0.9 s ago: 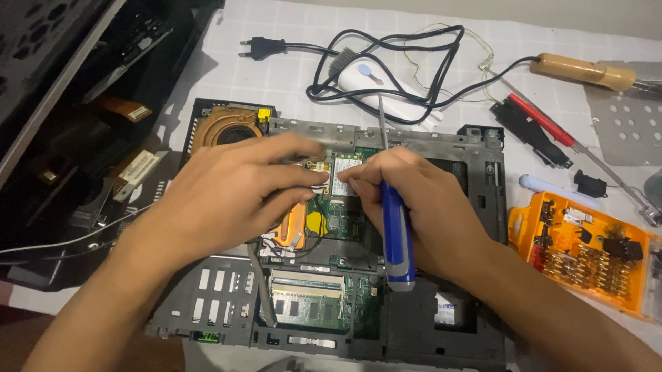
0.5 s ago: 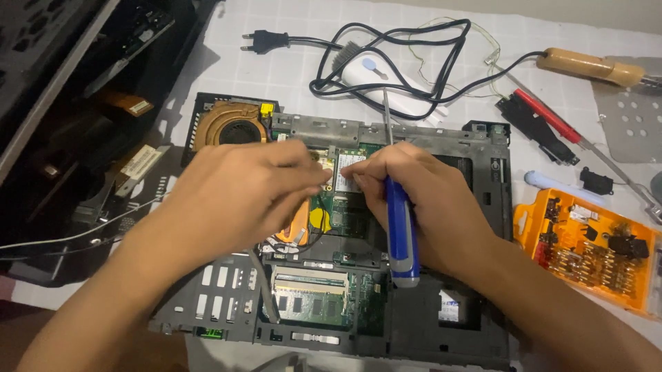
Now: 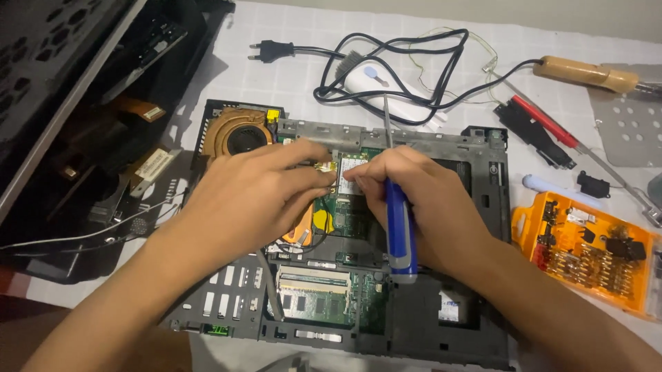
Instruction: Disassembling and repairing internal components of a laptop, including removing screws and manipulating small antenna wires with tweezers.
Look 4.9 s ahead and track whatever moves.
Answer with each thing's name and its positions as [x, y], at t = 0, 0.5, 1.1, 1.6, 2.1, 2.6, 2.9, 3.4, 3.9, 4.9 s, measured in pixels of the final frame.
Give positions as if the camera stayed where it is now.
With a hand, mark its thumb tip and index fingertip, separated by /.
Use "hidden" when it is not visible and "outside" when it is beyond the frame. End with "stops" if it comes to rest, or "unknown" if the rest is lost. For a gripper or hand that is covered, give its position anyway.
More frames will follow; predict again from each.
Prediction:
blue-handled screwdriver: [395, 196] [398, 185] [394, 203] [378, 203] [419, 174] [372, 255] [357, 236] [360, 230] [349, 229] [357, 230]
metal tweezers: hidden [305, 176] [295, 157] [298, 167] [310, 126] [540, 177] [581, 193] hidden hidden hidden
left hand: [323, 192]/[328, 182] [327, 188]/[328, 176] [321, 173]/[328, 158] [317, 177]/[325, 173] [322, 134]/[324, 125] [466, 195]/[544, 164] [507, 154]/[521, 169] [554, 176]/[566, 184] [556, 151]/[560, 167] [527, 157]/[527, 160]
right hand: [366, 190]/[371, 195] [363, 175]/[379, 194] [376, 188]/[380, 204] [382, 216]/[376, 220] [377, 166]/[368, 146] [349, 213]/[344, 201] [350, 214]/[349, 203] [366, 219]/[364, 202] [356, 211]/[349, 203] [347, 219]/[360, 206]

